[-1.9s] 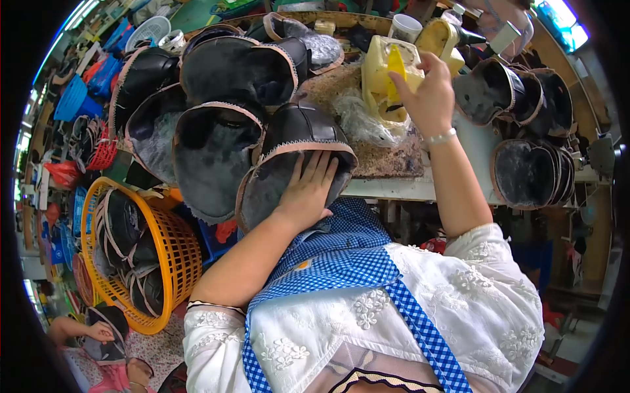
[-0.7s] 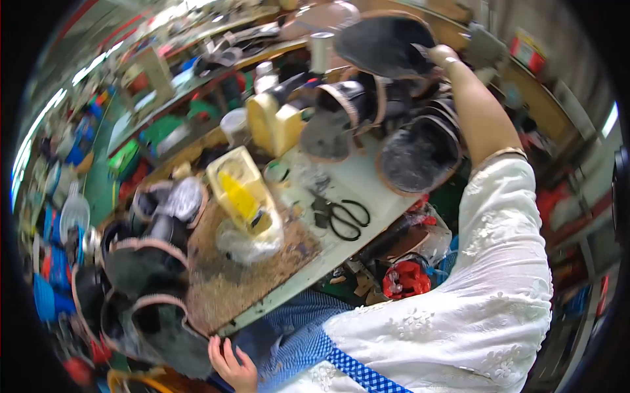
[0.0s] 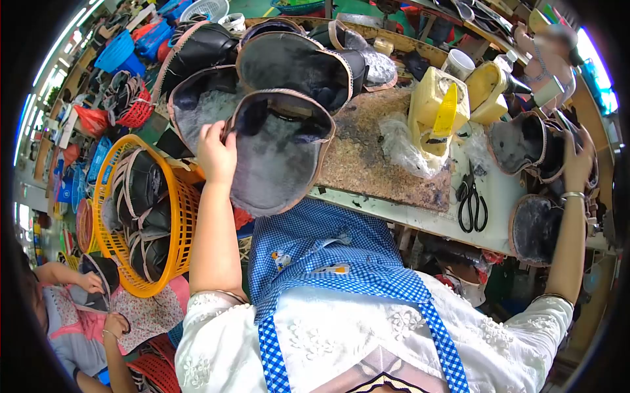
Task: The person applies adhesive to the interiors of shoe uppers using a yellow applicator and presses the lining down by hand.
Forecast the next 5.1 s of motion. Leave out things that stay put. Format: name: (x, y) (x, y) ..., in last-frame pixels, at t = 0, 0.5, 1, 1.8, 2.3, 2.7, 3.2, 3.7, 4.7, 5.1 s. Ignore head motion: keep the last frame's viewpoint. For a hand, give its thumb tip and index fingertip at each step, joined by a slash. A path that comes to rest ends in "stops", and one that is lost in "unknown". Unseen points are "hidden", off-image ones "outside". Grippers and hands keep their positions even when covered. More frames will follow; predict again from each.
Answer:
yellow glue applicator: (445, 111) (445, 111) (445, 111) (453, 108) (432, 158) (317, 166) (312, 131) (338, 154) (446, 141) (456, 133)
black fur-lined shoe upper: (279, 150) (282, 144) (283, 154) (280, 151) (281, 153) (278, 150) (273, 152) (279, 153) (283, 165) (295, 109)
left hand: (234, 135)/(224, 124) (295, 158)/(287, 144) (284, 155)/(281, 153) (285, 153)/(284, 156) (282, 150)/(284, 154) (279, 148)/(280, 153) (298, 166)/(294, 159) (313, 154)/(317, 140) (298, 147)/(305, 116) (236, 133)/(223, 110)
right hand: (570, 134)/(580, 128) (318, 153)/(321, 140) (329, 153)/(326, 139) (443, 125)/(454, 116) (421, 164)/(421, 157) (304, 169)/(310, 161) (329, 138)/(331, 130) (348, 157)/(340, 152) (445, 128)/(446, 134) (443, 126)/(457, 132)

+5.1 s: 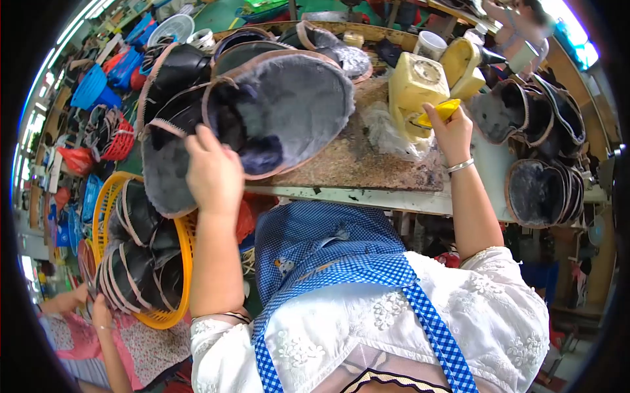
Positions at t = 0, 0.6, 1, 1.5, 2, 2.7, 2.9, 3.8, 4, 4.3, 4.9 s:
yellow glue applicator: (438, 113) (411, 140) (298, 169) (430, 102) (429, 107) stops
black fur-lined shoe upper: (279, 115) (290, 121) (289, 120) (292, 119) (416, 173) (552, 100) (557, 104) stops
black fur-lined shoe upper: (172, 157) (172, 157) (172, 157) (172, 157) (172, 157) (172, 157) (184, 147) (295, 167) (288, 167) (286, 162) (265, 157)
left hand: (224, 148)/(208, 128) (274, 151)/(273, 153) (270, 150)/(268, 148) (260, 162)/(237, 156) (249, 175)/(244, 152) (269, 178)/(257, 169) (207, 148)/(177, 146) (328, 184)/(312, 159) (319, 186)/(303, 164) (300, 207)/(302, 174) (285, 180)/(282, 170)
right hand: (424, 108)/(439, 112) (401, 137)/(402, 136) (291, 179)/(293, 164) (418, 101)/(441, 84) (398, 155)/(397, 136) (560, 117)/(556, 122) (566, 121)/(561, 128) (346, 165)/(333, 149) (328, 164)/(319, 145) (312, 150)/(312, 135) (324, 190)/(314, 172)

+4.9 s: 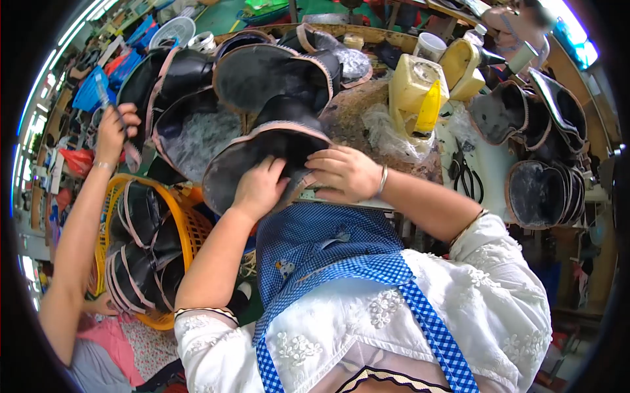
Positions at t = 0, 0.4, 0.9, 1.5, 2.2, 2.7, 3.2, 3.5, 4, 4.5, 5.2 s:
yellow glue applicator: (428, 108) (429, 106) (428, 127) (421, 122) (426, 119) (457, 130) (382, 157) (297, 179) (429, 108) (417, 107) (417, 107)
black fur-lined shoe upper: (266, 159) (285, 161) (290, 160) (277, 166) (283, 126) (285, 130) (285, 131) (283, 130) (285, 134) (288, 150) (557, 97)
left hand: (285, 182)/(282, 172) (315, 159)/(318, 147) (312, 129)/(308, 124) (315, 177)/(313, 153) (253, 164)/(242, 133) (273, 174)/(268, 165) (266, 144)/(257, 148) (264, 144)/(258, 155) (289, 189)/(281, 173) (290, 210)/(278, 186) (308, 213)/(304, 198)
right hand: (324, 192)/(314, 174) (429, 107)/(452, 93) (426, 125)/(425, 124) (421, 127)/(419, 125) (433, 122)/(434, 119) (459, 128)/(456, 126) (381, 165)/(379, 152) (292, 190)/(294, 171) (419, 102)/(439, 91) (325, 142)/(325, 123) (544, 110)/(539, 105)

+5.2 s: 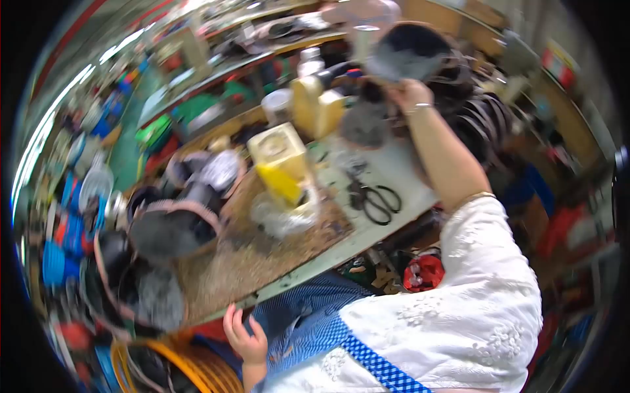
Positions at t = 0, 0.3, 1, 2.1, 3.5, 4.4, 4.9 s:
yellow glue applicator: (280, 183) (280, 183) (280, 183) (280, 183) (277, 177) (262, 291) (259, 288)
black fur-lined shoe upper: (408, 54) (402, 55) (382, 70) stops
black fur-lined shoe upper: (96, 295) (96, 295) (87, 300) (222, 288) (222, 282) (228, 279) (227, 279)
left hand: (249, 319)/(239, 311) (179, 322)/(162, 321) (110, 308)/(104, 315) (263, 309)/(243, 286) (252, 281)/(243, 275) (225, 258)/(232, 262) (225, 262)/(231, 261)
right hand: (402, 78)/(395, 78) (401, 74)/(398, 81) (450, 387)/(430, 383) (247, 264)/(232, 257) (277, 183)/(277, 164) (249, 293)/(251, 286) (248, 301)/(252, 293)

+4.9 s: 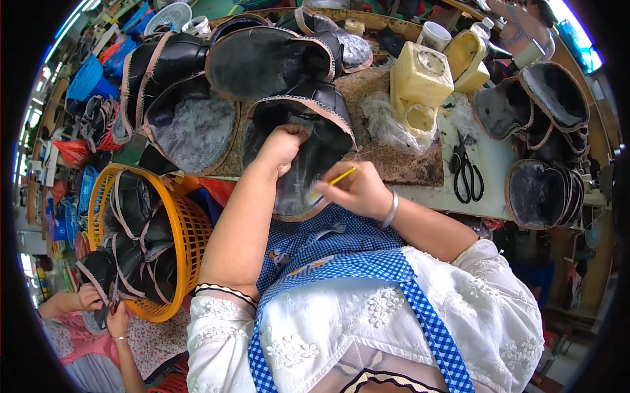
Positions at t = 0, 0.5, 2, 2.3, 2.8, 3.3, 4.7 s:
yellow glue applicator: (338, 179) (366, 138) (350, 146) (400, 149) (466, 127) (455, 120) (425, 102)
black fur-lined shoe upper: (298, 149) (296, 154) (303, 161) (302, 162) (306, 165) (295, 116) (342, 178)
left hand: (311, 130)/(317, 133) (316, 146)/(319, 148) (335, 131)/(340, 129) (340, 175)/(341, 161) (248, 111)/(258, 89) (285, 165)/(276, 143) (237, 172)/(221, 142)
right hand: (321, 186)/(329, 179) (368, 135)/(366, 125) (339, 151)/(345, 146) (385, 155)/(397, 151) (463, 116)/(460, 123) (453, 106)/(453, 114) (380, 176)/(393, 109)

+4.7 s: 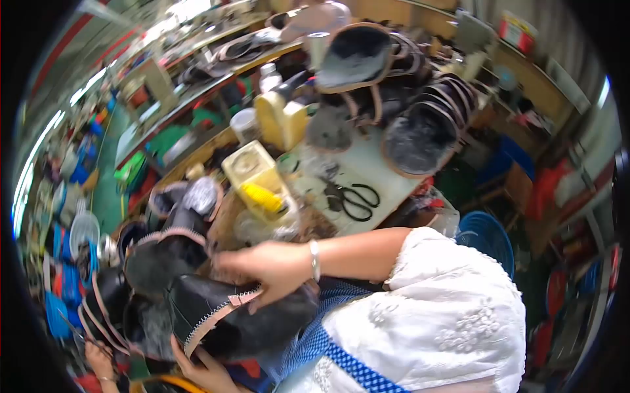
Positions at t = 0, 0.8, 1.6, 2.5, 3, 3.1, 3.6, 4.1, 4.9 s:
black fur-lined shoe upper: (236, 314) (411, 136) (406, 146) (408, 131) (414, 134) (412, 136) (390, 155) stops
black fur-lined shoe upper: (93, 319) (93, 319) (93, 319) (93, 319) (93, 319) (94, 332) (88, 346) (212, 322) (203, 322)
nested stack of black shoe uppers: (431, 126) (440, 111) (426, 127) (437, 106) (435, 110) (432, 110) (412, 126) stops
left hand: (194, 347)/(172, 337) (235, 299)/(231, 292) (110, 329)/(102, 336) (180, 340)/(163, 342) (123, 335)/(107, 342) (107, 337)/(98, 350) (87, 350)/(87, 350) (247, 306)/(240, 299) (228, 334)/(224, 322)
right hand: (252, 297)/(220, 256) (428, 147)/(435, 149) (415, 148)/(425, 155) (416, 126)/(438, 126) (429, 136)/(435, 145) (430, 134)/(432, 147) (304, 181)/(303, 155) (222, 311)/(207, 307) (221, 305)/(212, 299)

